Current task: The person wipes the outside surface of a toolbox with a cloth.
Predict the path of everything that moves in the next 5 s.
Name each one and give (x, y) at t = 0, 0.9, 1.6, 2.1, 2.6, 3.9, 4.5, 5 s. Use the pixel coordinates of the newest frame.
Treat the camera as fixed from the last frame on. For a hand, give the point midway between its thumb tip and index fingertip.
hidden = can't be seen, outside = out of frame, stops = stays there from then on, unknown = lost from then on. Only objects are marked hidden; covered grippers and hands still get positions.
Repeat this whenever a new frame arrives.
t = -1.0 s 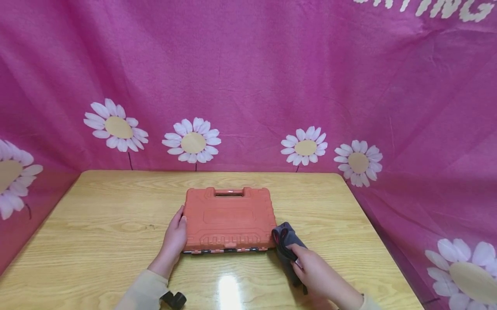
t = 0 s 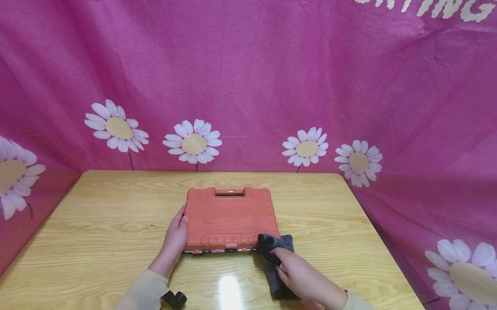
gray cloth with black trim: (275, 263) (256, 269) (239, 271) (224, 273) (214, 274) (201, 274) (205, 273) (224, 268)
right hand: (274, 258) (256, 262) (239, 264) (225, 262) (217, 261) (206, 261) (210, 258) (225, 250)

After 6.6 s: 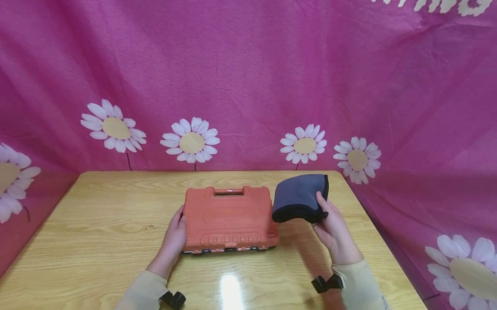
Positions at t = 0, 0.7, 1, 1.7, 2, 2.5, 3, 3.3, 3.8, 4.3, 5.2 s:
gray cloth with black trim: (300, 198) (310, 196) stops
left hand: (189, 207) (189, 208) (189, 209) (185, 218) (185, 223) (186, 226) (180, 207) (191, 202) (195, 206) (195, 207) (190, 215)
right hand: (315, 189) (325, 189) stops

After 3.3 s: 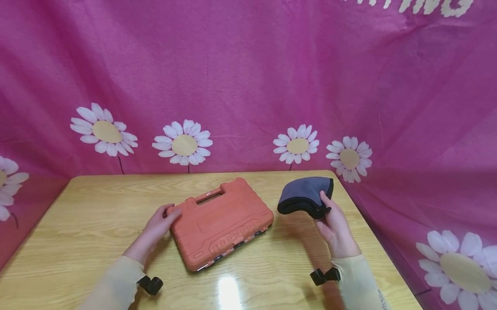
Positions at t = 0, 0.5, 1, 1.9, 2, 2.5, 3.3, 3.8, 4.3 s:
orange plastic toolbox: (221, 222) (220, 222) (221, 223) (216, 220) (215, 219) (218, 217) (225, 214) (228, 211) (229, 210)
left hand: (184, 204) (188, 208) (188, 209) (184, 218) (183, 219) (187, 224) (204, 231) (212, 228) (213, 227)

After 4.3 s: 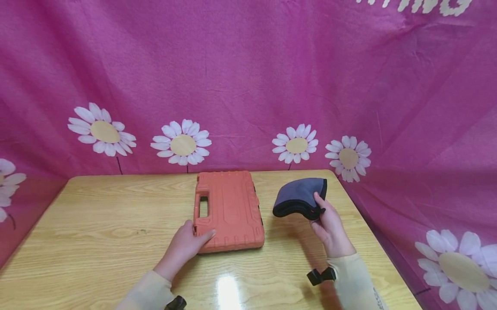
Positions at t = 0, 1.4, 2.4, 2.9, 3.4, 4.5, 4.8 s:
gray cloth with black trim: (299, 197) (299, 198) (300, 198) (299, 212) (273, 245) (245, 256) (232, 257)
left hand: (212, 227) (200, 206) (203, 204) stops
right hand: (314, 190) (313, 190) (313, 188) (306, 196) (276, 231) (242, 253) (230, 257)

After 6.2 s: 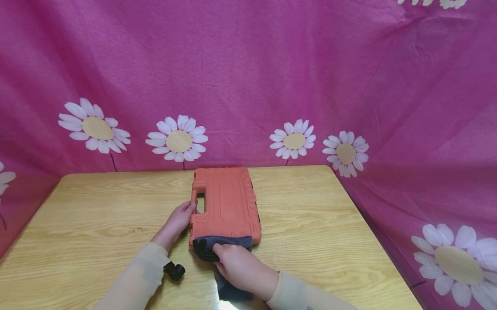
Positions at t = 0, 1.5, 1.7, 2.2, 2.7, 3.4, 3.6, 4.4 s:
gray cloth with black trim: (221, 257) (261, 257) (264, 257) (269, 256) (277, 249) (283, 215) (287, 206) (293, 197)
right hand: (220, 257) (257, 249) (260, 248) (265, 247) (277, 235) (289, 202) (294, 194) (305, 183)

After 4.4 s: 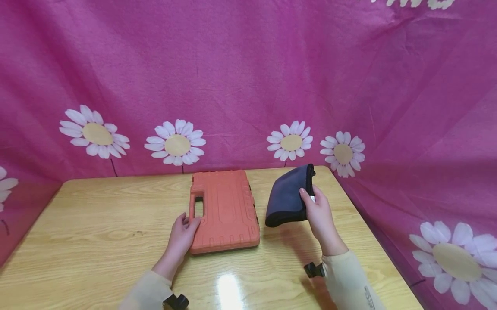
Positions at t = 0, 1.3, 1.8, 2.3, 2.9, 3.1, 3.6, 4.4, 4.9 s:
left hand: (196, 212) (199, 221) (194, 217) (193, 213) (194, 208) (195, 207) (193, 204) (181, 218) (185, 223)

